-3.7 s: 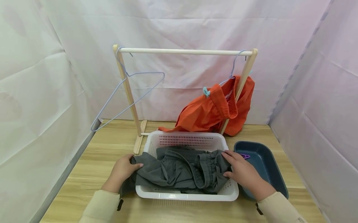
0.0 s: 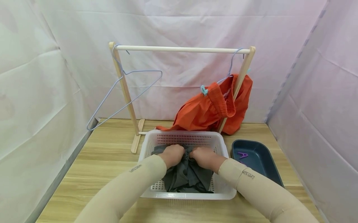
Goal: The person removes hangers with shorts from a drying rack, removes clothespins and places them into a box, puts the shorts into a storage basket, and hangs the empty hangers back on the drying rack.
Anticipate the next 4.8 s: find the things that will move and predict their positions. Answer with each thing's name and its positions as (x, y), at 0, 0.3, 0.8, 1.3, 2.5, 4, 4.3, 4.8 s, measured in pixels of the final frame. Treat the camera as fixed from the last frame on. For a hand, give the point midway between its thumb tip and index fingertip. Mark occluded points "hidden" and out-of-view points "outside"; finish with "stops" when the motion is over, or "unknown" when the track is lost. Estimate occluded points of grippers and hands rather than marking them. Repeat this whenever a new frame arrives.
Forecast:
left hand: (181, 158) (181, 159) (179, 157) (181, 153) (174, 135) (183, 108) (188, 106) (194, 104)
right hand: (194, 161) (193, 161) (194, 159) (193, 158) (218, 154) (231, 177) stops

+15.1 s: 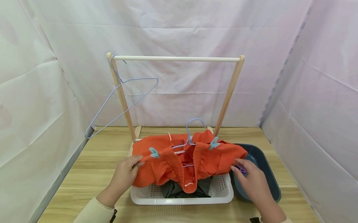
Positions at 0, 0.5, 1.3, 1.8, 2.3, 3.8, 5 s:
light blue clothespin: (214, 144) (214, 147) (211, 149) (208, 149) (208, 150) (211, 150) (227, 143)
left hand: (144, 164) (143, 166) (142, 169) (142, 169) (141, 169) stops
right hand: (234, 166) (228, 157) (214, 149) (210, 150) (208, 152) (215, 150) (231, 145)

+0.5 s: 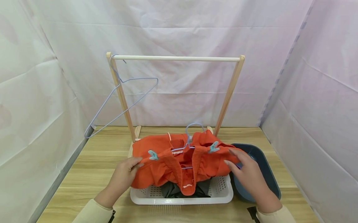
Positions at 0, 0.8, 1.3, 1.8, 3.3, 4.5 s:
light blue clothespin: (214, 147) (211, 149) (208, 149) (208, 150) (211, 151) (227, 144)
right hand: (228, 157) (214, 149) (210, 150) (208, 153) (215, 150) (231, 145)

